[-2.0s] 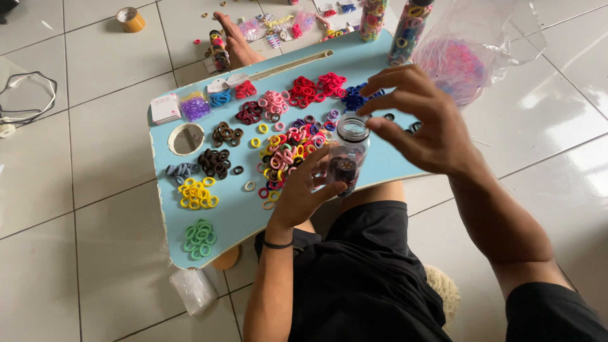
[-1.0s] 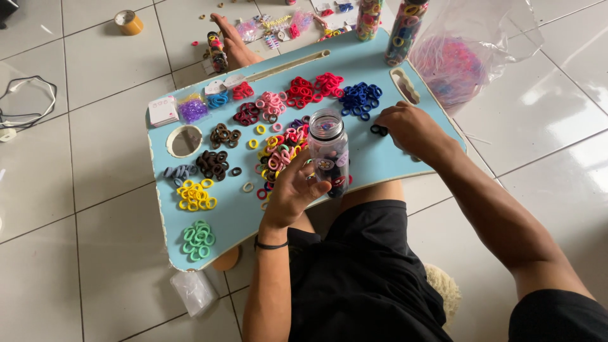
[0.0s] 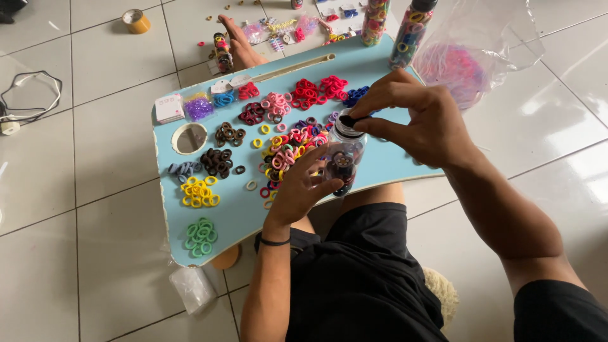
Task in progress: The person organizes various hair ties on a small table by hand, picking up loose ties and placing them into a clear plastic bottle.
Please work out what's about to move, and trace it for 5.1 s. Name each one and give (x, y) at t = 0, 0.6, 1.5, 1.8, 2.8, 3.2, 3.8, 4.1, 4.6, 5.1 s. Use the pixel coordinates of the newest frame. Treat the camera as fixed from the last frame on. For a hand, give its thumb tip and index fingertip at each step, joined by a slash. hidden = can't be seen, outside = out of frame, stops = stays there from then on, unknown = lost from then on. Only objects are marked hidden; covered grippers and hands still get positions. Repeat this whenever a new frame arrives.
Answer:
clear plastic bottle: (345, 155) (313, 155) (342, 152) (340, 158) (364, 115) (358, 138) (346, 128) (375, 112) (385, 123) (345, 141)
few black hair ties: (385, 129) (385, 129) (351, 112) (345, 126) hidden hidden hidden hidden hidden hidden
left hand: (339, 183)/(330, 148) (307, 179)/(328, 154) (342, 183)/(324, 141) (342, 182)/(325, 139) (285, 160)/(291, 137) (324, 176)/(348, 151) (328, 170)/(312, 125) (278, 152)/(272, 126) (256, 149)/(253, 131) (341, 190)/(328, 142)
right hand: (356, 127)/(352, 114) (382, 139)/(371, 126) (350, 107)/(351, 99) (353, 117)/(348, 125) (405, 68)/(386, 52) (383, 93)/(386, 92) (352, 134)/(351, 121) (369, 111)/(375, 104) (380, 109)/(392, 104) (369, 128)/(372, 87)

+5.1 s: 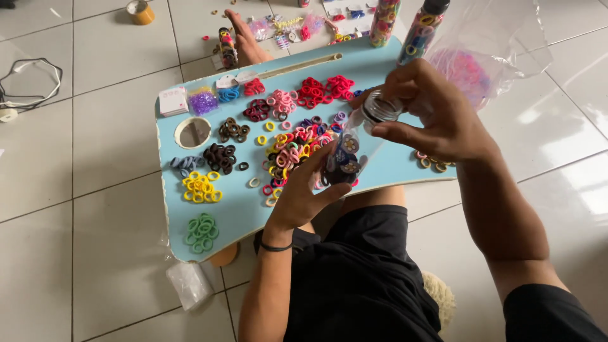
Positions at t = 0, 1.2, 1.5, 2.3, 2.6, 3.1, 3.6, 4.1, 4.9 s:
clear plastic bottle: (356, 141) (339, 137) (346, 138) (341, 135) (342, 134) (317, 135) (349, 144) (335, 141) (339, 142)
bunch of blue hair ties: hidden (380, 66) (359, 78) (352, 85) hidden hidden hidden hidden hidden
single blue hair tie: hidden hidden hidden (385, 160) (385, 160) (389, 153) (387, 76) hidden hidden
left hand: (349, 190)/(338, 141) (343, 175)/(338, 156) (348, 178)/(338, 146) (343, 170)/(334, 141) (344, 172)/(336, 139) (327, 178)/(329, 144) (338, 186)/(335, 150) (331, 182)/(330, 142) (338, 178)/(339, 146)
right hand: (383, 129)/(388, 87) (383, 66)/(379, 53) (360, 79)/(357, 62) (355, 87)/(347, 79) (357, 85)/(350, 102) (384, 159)/(384, 154) (383, 80)/(390, 60) (375, 133)/(371, 85) (382, 112)/(377, 111)

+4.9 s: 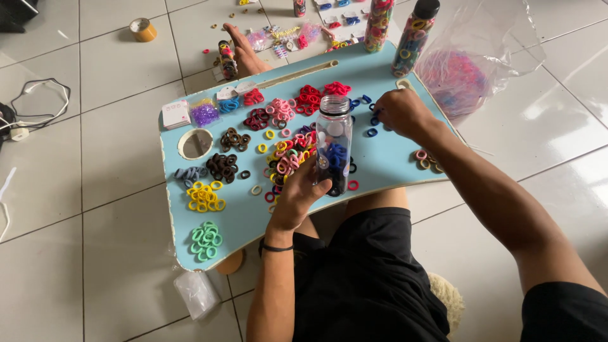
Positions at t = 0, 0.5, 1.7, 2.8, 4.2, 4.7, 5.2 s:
clear plastic bottle: (333, 146) (340, 146) (342, 144) (165, 190) (263, 174) (269, 162) (262, 162)
bunch of blue hair ties: (377, 115) (358, 78) hidden hidden hidden hidden hidden
blue hair tie: hidden hidden (220, 230) (220, 230) (244, 151) hidden hidden
left hand: (333, 181)/(334, 150) (339, 179)/(338, 154) (339, 177)/(328, 143) (193, 228)/(171, 199) (266, 212)/(259, 173) (271, 200)/(270, 169) (270, 200)/(272, 172)
right hand: (378, 115)/(373, 114) (351, 84)/(351, 70) (354, 88)/(352, 86) (231, 227)/(231, 223) (240, 146)/(236, 143) (298, 82)/(287, 86) (296, 112)/(299, 111)

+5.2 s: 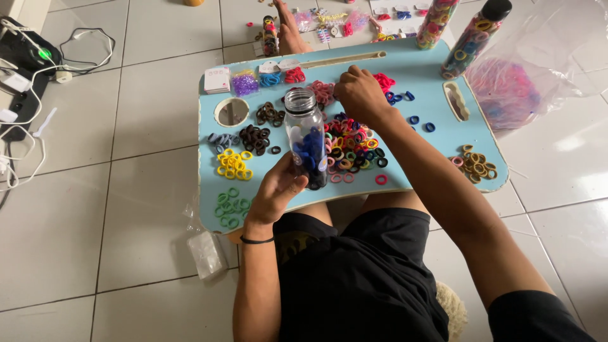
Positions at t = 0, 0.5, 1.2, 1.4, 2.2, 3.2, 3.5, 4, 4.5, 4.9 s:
clear plastic bottle: (307, 139) (319, 139) (322, 146) (320, 146) (336, 143) (353, 149) (332, 139) (325, 135) (341, 141) (356, 149)
small bunch of blue hair ties: (399, 97) (399, 97) (399, 97) (392, 102) (412, 80) hidden hidden hidden hidden hidden
three blue hair ties: (420, 123) (420, 123) (420, 123) (420, 123) (420, 123) (420, 123) (420, 123) (413, 133) (414, 98) (375, 104)
left hand: (308, 177)/(314, 150) (315, 177)/(320, 151) (319, 182)/(319, 151) (315, 184)/(315, 153) (329, 181)/(328, 147) (346, 183)/(345, 151) (331, 176)/(329, 146) (330, 175)/(340, 146) (338, 176)/(342, 147) (348, 182)/(347, 147)
right hand: (338, 97)/(341, 97) (332, 74)/(331, 66) (405, 110)/(397, 92) (391, 113)/(387, 97) (413, 84)/(418, 72) (387, 97)/(388, 88) (417, 122)/(413, 106) (416, 134)/(412, 134) (413, 94)/(411, 89) (378, 107)/(375, 84)

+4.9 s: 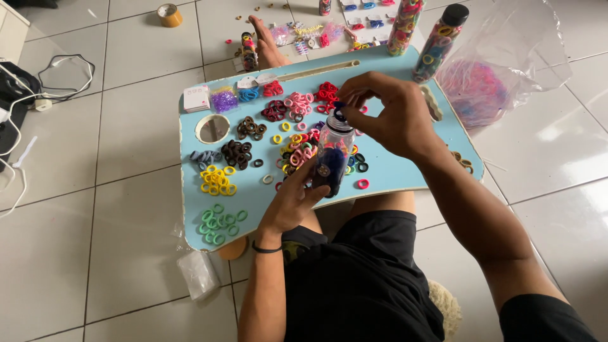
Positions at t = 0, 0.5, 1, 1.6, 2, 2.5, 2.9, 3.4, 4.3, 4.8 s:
clear plastic bottle: (333, 155) (325, 153) (323, 154) (285, 153) (292, 153) (306, 153) (320, 152) (349, 134) (379, 123) (355, 110)
bunch of pinkish-red hair ties: (353, 92) (353, 92) (353, 92) (353, 92) (347, 92) (368, 84) (319, 93) (357, 79) (410, 64) hidden
left hand: (327, 187)/(324, 154) (323, 187)/(314, 151) (331, 193)/(325, 172) (295, 187)/(292, 168) (298, 187)/(294, 174) (312, 187)/(307, 172) (321, 188)/(306, 156) (356, 161)/(343, 148) (382, 150)/(370, 142) (364, 142)/(345, 125)
right hand: (346, 113)/(340, 92) (335, 138)/(335, 131) (347, 105)/(343, 82) (351, 111)/(348, 73) (364, 96)/(349, 101) (366, 83)/(362, 78) (318, 98)/(312, 88) (359, 78)/(345, 79) (407, 47)/(408, 63) (383, 73)/(381, 79)

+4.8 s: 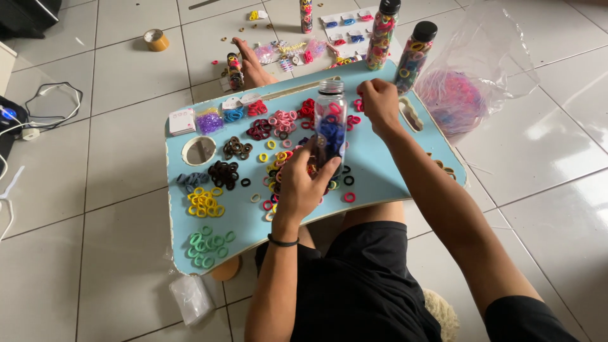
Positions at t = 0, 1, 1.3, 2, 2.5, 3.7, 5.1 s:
clear plastic bottle: (331, 126) (316, 160) (288, 165) (308, 175) (297, 171) (293, 169) (311, 169)
few pinkish-red hair ties: hidden hidden (347, 113) (347, 113) (347, 113) (347, 113) (315, 103)
left hand: (341, 158)/(323, 142) (315, 196)/(302, 164) (296, 198)/(287, 172) (311, 209)/(298, 177) (303, 207)/(292, 177) (292, 199)/(294, 170) (302, 202)/(306, 177)
right hand: (360, 87)/(359, 93) (323, 132)/(325, 130) (351, 113)/(352, 108) (336, 126)/(334, 121) (358, 102)/(357, 98) (359, 104)/(357, 96) (313, 102)/(313, 98)

